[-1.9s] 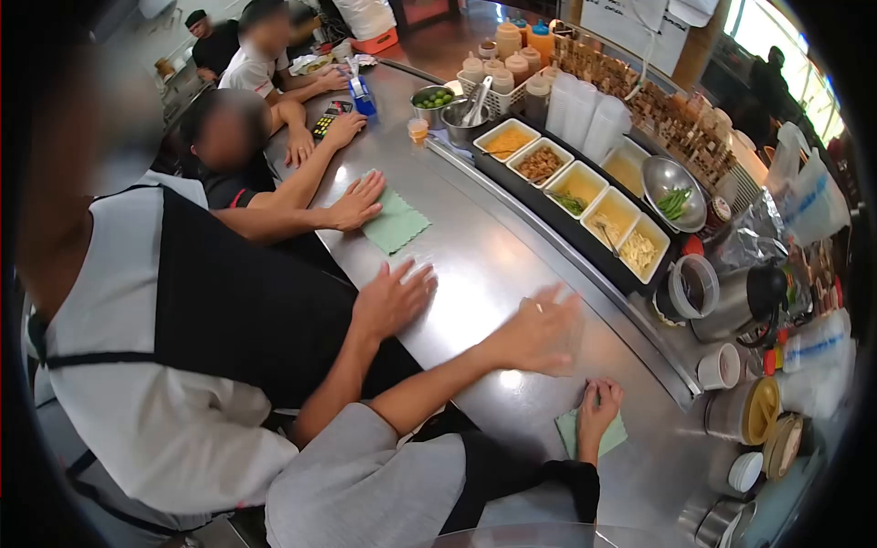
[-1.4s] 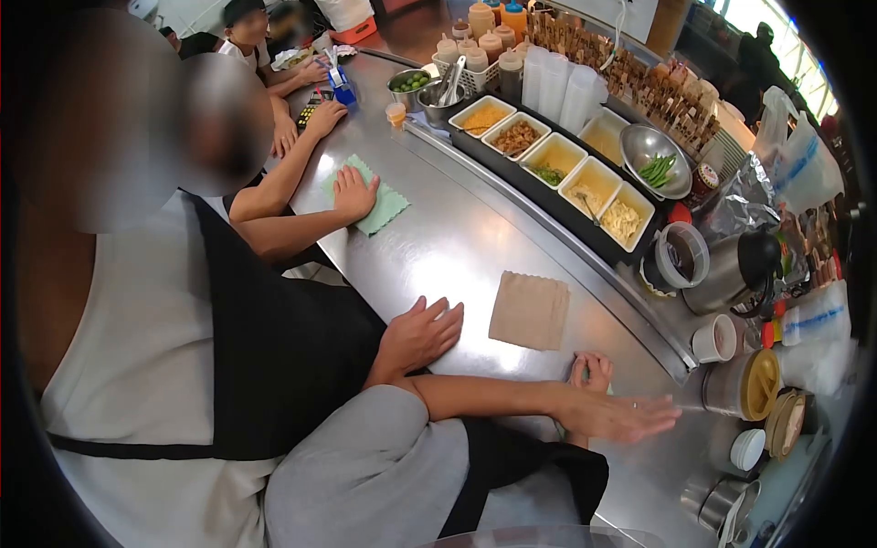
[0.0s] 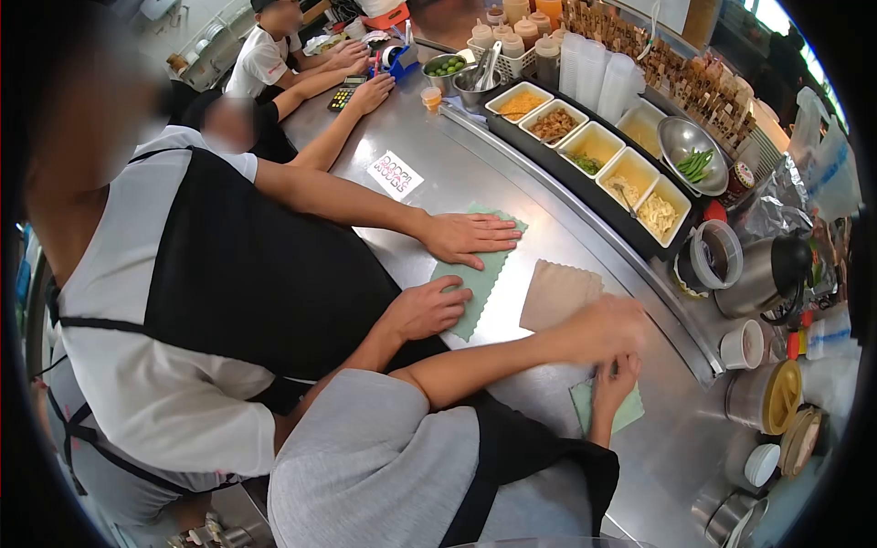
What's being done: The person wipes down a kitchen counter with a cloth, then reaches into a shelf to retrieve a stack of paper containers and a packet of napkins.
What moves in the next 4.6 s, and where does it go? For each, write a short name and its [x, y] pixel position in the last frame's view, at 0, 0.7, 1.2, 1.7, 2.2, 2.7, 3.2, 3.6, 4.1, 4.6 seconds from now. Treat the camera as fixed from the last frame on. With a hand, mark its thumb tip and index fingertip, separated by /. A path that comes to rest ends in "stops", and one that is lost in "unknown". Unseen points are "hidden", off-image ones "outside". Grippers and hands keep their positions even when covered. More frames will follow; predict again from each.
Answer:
brown cloth: [559, 297] [564, 293] [569, 297] [559, 312] [563, 318] [577, 319] stops
light green cloth: [606, 403] [606, 403] [606, 403] [606, 404] [609, 402] [637, 376] [635, 386] [635, 391] [634, 397] [634, 404]
left hand: [628, 341]/[642, 316] [567, 281]/[565, 271] [568, 282]/[566, 274] [566, 286]/[565, 280] [572, 319]/[573, 287] [578, 319]/[598, 294] stops
right hand: [614, 355]/[612, 351] [607, 351]/[604, 348] [609, 352]/[607, 349] [605, 367]/[604, 361] [590, 387]/[613, 374] [616, 364]/[645, 349] [613, 376]/[640, 361] unknown

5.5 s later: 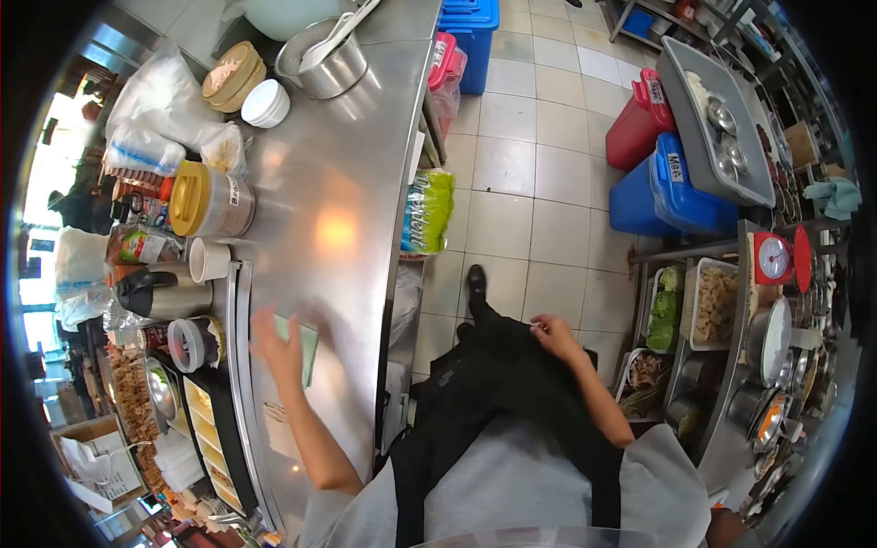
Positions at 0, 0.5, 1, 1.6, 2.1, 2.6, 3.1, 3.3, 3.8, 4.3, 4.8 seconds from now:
stack of white paper containers: [415, 155] [415, 155] [407, 129] [397, 135] [433, 209] [496, 220] [539, 224] [541, 223] [530, 220] stops
left hand: [292, 323]/[270, 307] [393, 285]/[361, 230] [394, 228]/[369, 189] [395, 233]/[367, 199] [391, 237]/[360, 200] [396, 220]/[379, 180] [336, 178]/[320, 172] [303, 184]/[290, 184] [288, 183]/[287, 187] stops
right hand: [534, 326]/[534, 319] [467, 290]/[464, 289] [414, 161]/[413, 160] [398, 169]/[408, 160] [472, 230]/[469, 231] [527, 249]/[526, 249] [555, 254]/[548, 257] [555, 254]/[546, 257] [546, 248]/[536, 252] stops

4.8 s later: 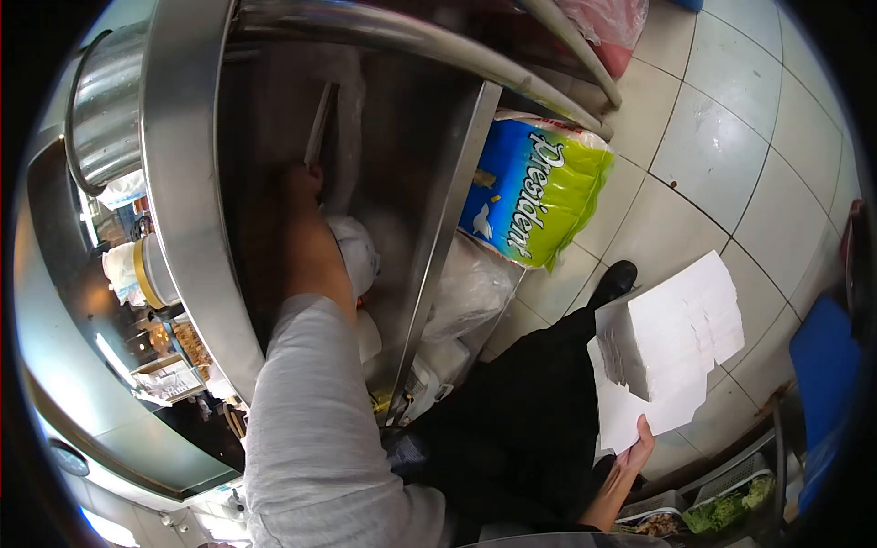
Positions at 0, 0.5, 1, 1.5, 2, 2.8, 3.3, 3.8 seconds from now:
stack of white paper containers: [663, 351] [637, 309] [408, 210] hidden hidden hidden hidden hidden
left hand: [296, 161]/[304, 158] [427, 278]/[396, 251] [281, 461]/[247, 453] [288, 436]/[255, 394] [278, 443]/[248, 406] outside/[483, 547] outside/[477, 541] outside
right hand: [644, 417]/[638, 403] [631, 402]/[642, 375] [432, 248]/[448, 218] [386, 198]/[409, 168] [546, 370]/[549, 383] [406, 454]/[420, 418] outside/[461, 528] [434, 538]/[456, 516]

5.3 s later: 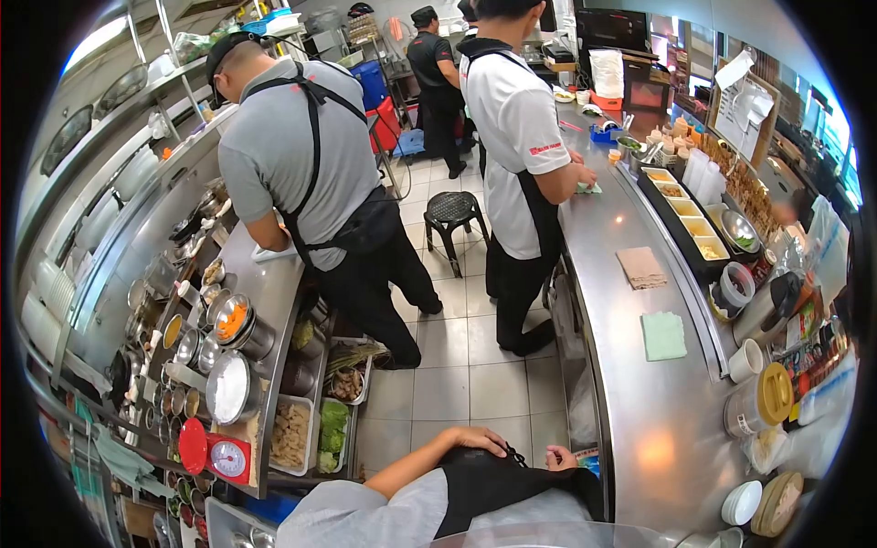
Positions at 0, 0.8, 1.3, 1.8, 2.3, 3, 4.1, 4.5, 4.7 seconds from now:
left hand: [505, 455]/[505, 453] [506, 449]/[504, 456] [535, 444]/[531, 450] [468, 383]/[469, 376] [445, 382]/[447, 381] [430, 411]/[431, 414] [525, 321]/[522, 327] [552, 321]/[548, 323] [552, 318]/[551, 320]
right hand: [547, 454]/[546, 449] [559, 522]/[555, 526] [575, 487]/[571, 488] [484, 536]/[477, 538] [552, 483]/[545, 491] [565, 313]/[573, 309] [554, 332]/[555, 333] [560, 326]/[563, 329] [580, 345]/[584, 348]

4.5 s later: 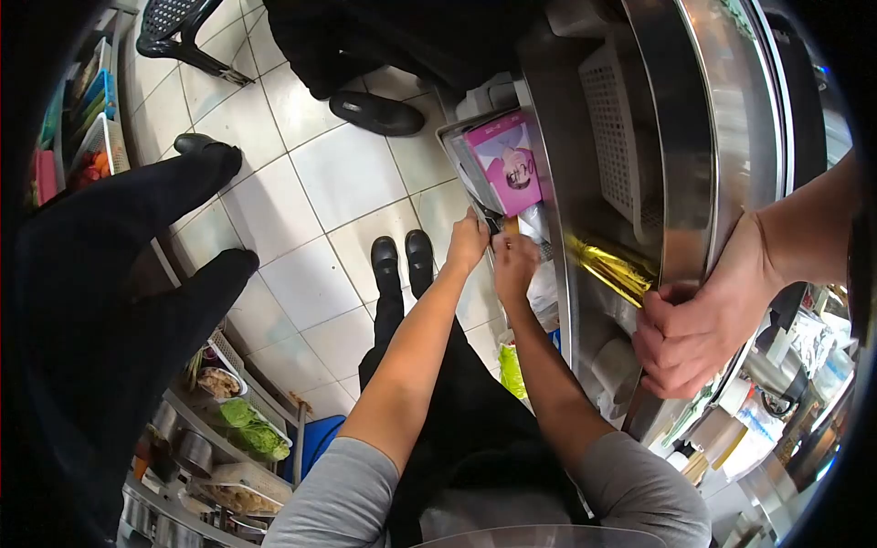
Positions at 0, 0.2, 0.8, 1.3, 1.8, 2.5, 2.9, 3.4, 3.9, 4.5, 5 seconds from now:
packet of white napkins: hidden hidden hidden hidden [531, 222] [532, 236] [535, 255] [521, 275] [480, 258] stops
left hand: [485, 223]/[472, 213] [487, 220]/[481, 217] [489, 215]/[481, 214] [485, 214]/[480, 210] [499, 222]/[479, 209] [504, 232]/[478, 196] [507, 235]/[480, 196] [505, 211]/[498, 206] [462, 252]/[456, 230] [654, 403]/[661, 387] [668, 380]/[664, 357]
right hand: [506, 240]/[510, 239] [528, 231]/[532, 230] [542, 228]/[538, 230] [548, 227]/[538, 223] [544, 220]/[538, 220] [545, 248]/[542, 245] [557, 259]/[549, 245] [522, 285]/[514, 275] [499, 260]/[488, 245] [492, 266]/[488, 251] [491, 263]/[484, 251]

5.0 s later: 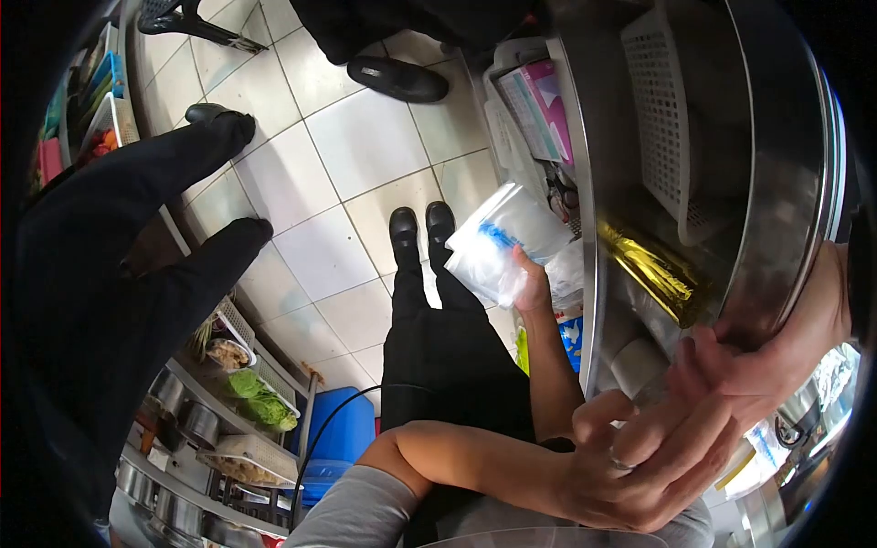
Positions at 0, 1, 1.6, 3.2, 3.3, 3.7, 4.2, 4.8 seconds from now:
packet of white napkins: [500, 247] [443, 224] [427, 244] hidden [647, 499] stops
clear plastic packet: [545, 230] [556, 219] [562, 196] hidden hidden hidden hidden hidden
left hand: [705, 436]/[711, 419] [408, 222]/[416, 217] [383, 250]/[396, 235] unknown
right hand: [515, 246]/[508, 232] [585, 252]/[586, 234] [505, 253]/[508, 241] unknown

